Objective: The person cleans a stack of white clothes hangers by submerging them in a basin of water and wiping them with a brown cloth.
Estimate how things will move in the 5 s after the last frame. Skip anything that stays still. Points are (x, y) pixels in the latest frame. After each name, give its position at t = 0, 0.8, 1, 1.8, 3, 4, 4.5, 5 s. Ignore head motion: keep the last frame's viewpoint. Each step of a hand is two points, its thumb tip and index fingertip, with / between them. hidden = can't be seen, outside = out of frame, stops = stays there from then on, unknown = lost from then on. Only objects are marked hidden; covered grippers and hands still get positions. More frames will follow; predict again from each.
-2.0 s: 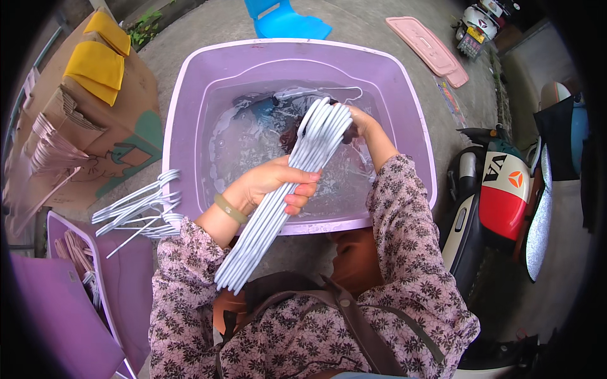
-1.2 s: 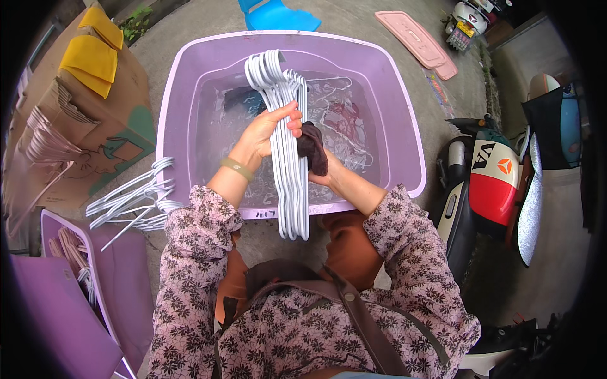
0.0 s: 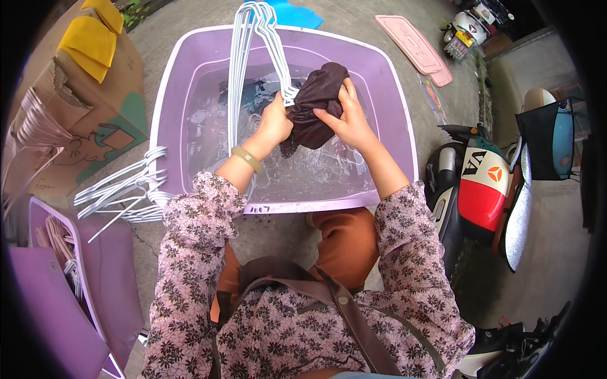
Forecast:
bunch of white hangers: (261, 81) (274, 81) (271, 80) (241, 110) (266, 133) (226, 144) (131, 45) (105, 125)
brown cloth: (316, 106) (323, 115) (344, 108) (291, 116) (301, 155) stops
left hand: (289, 108)/(290, 92) (286, 119)/(288, 105) (281, 114)/(284, 96) (257, 92)/(260, 91) (275, 83)/(277, 82) (242, 101)/(244, 78) (134, 33)/(128, 21) (144, 119)/(141, 105)
right hand: (319, 109)/(327, 82) (325, 110)/(329, 100) (368, 89)/(361, 89) (304, 105)/(300, 106) (255, 133)/(252, 138) (246, 66)/(289, 11) (166, 50)/(207, 8) (164, 127)/(184, 96)

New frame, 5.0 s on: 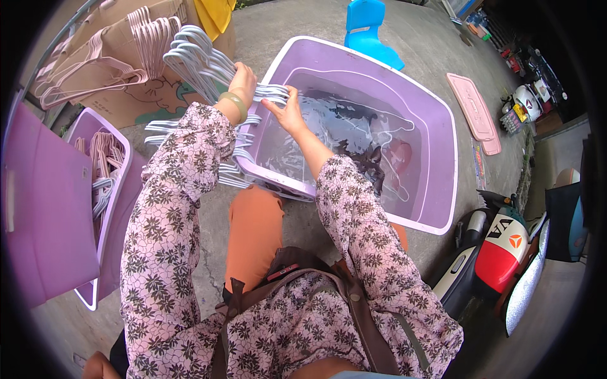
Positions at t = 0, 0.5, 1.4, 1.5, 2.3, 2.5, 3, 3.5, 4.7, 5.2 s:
bunch of white hangers: (216, 76) (208, 90) (193, 107) (193, 109) (215, 110) stops
brown cloth: (370, 166) (370, 166) hidden hidden (361, 176) (385, 145) (412, 130) (439, 145) stops
bunch of white hangers: hidden hidden hidden hidden (324, 160) (334, 153) (342, 157) (350, 160) (344, 126) (386, 109)
left hand: (244, 90)/(246, 77) (235, 97)/(241, 85) (232, 106)/(235, 95) (237, 104)/(238, 95) (319, 148)/(320, 142) (334, 157)/(335, 144) (346, 159)/(347, 142) (330, 157)/(332, 144) (305, 133)/(306, 131) (328, 115)/(317, 104)
right hand: (262, 103)/(285, 86) (247, 112)/(273, 88) (270, 109)/(271, 104) (279, 111)/(277, 109) (374, 164)/(375, 165) (413, 125)/(409, 127) (439, 115)/(440, 115) (467, 163)/(475, 159) (383, 137)/(382, 139) (452, 94)/(454, 94)

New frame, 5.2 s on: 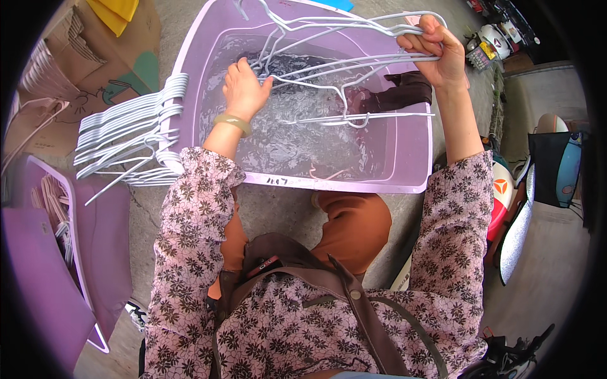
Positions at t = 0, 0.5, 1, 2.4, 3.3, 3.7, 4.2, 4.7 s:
bunch of white hangers: (337, 59) (322, 70) (295, 57) (275, 81) (304, 77) (335, 89) (362, 99) (361, 86)
left hand: (266, 77)/(251, 67) (299, 74)/(291, 72) (280, 55)/(275, 62) (277, 60)/(280, 52) (312, 90)/(316, 69) (285, 77)/(290, 67) (256, 65)/(257, 77) (273, 84)/(280, 88)
right hand: (429, 34)/(432, 34) (383, 69)/(386, 66) (321, 79)/(318, 83) (362, 49)/(365, 41) (312, 97)/(317, 67) (365, 74)/(367, 67) (416, 97)/(417, 89) (415, 103)/(413, 96)

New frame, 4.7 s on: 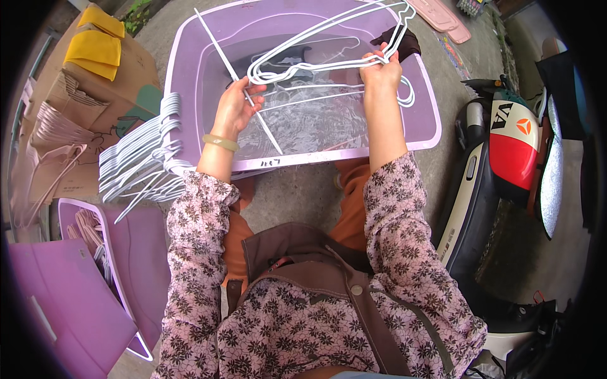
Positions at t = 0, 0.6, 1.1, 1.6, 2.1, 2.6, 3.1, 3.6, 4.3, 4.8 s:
bunch of white hangers: (337, 55) (341, 52) (337, 52) (325, 64) (333, 55) (290, 57) (313, 58) (319, 69) (287, 50) (287, 61)
left hand: (249, 79)/(256, 80) (271, 92)/(295, 85) (283, 102)/(291, 91) (287, 80)/(296, 82) (245, 53)/(252, 46) (283, 60)/(287, 49) (258, 65)/(262, 58) (232, 52)/(239, 25) (213, 83)/(260, 74) (236, 52)/(275, 64)
right hand: (396, 55)/(391, 48) (401, 40)/(400, 33) (395, 44)/(399, 40) (391, 29)/(392, 23) (354, 28)/(360, 21) (289, 47)/(300, 35) (324, 27)/(341, 23) (339, 31)/(342, 31) (311, 62)/(306, 52) (289, 72)/(289, 64)

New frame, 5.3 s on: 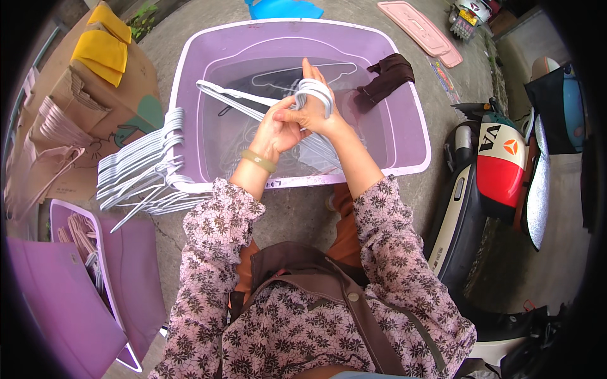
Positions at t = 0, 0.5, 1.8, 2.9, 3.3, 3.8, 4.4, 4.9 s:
brown cloth: (386, 79) (386, 79) (386, 79) (386, 79) (396, 70) (367, 85) (318, 108) (329, 119)
bunch of white hangers: (285, 109) (271, 95) (230, 97) (258, 94) (257, 103) (260, 112) (257, 104) (266, 104)
left hand: (286, 95)/(305, 93) (273, 72)/(283, 75) (220, 73)/(239, 63) (255, 72)/(269, 79) (251, 81)/(262, 81) (245, 81)/(259, 77) (253, 88)/(253, 83) (271, 85)/(271, 84)
right hand: (277, 117)/(312, 63) (293, 84)/(300, 62) (300, 154)/(304, 151) (266, 81)/(257, 63) (353, 78)/(352, 57) (355, 91)/(346, 83) (316, 110)/(314, 99) (322, 112)/(326, 106)

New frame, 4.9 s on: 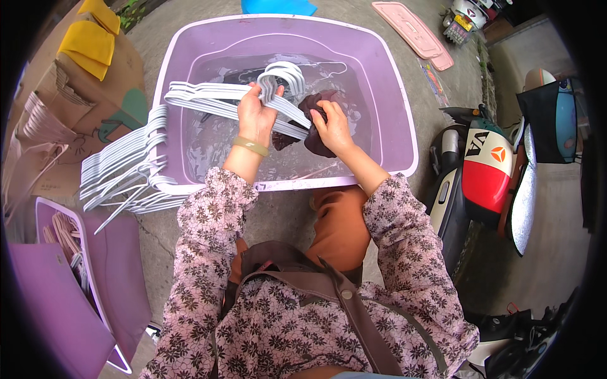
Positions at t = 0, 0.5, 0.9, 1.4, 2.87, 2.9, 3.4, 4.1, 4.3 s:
brown cloth: (318, 121) (315, 133) (314, 119) (313, 146) (303, 124) (303, 125) (288, 157) (301, 73) (314, 89)
bunch of white hangers: (254, 102) (255, 89) (257, 81) (262, 84) (283, 76) (282, 82) (307, 82) (283, 107) (274, 112)
left hand: (260, 83)/(260, 82) (243, 60)/(252, 58) (244, 60)/(254, 60) (248, 52)/(261, 53) (290, 62)/(294, 94) (292, 65)/(295, 97) (311, 85)/(307, 115) (287, 79)/(278, 106) (268, 66)/(292, 82)
right hand: (312, 114)/(316, 107) (306, 134)/(315, 117) (304, 139)/(315, 104) (305, 155)/(302, 131) (312, 117)/(306, 97) (309, 119)/(309, 93) (290, 120)/(285, 120) (303, 48)/(304, 52) (315, 70)/(313, 71)

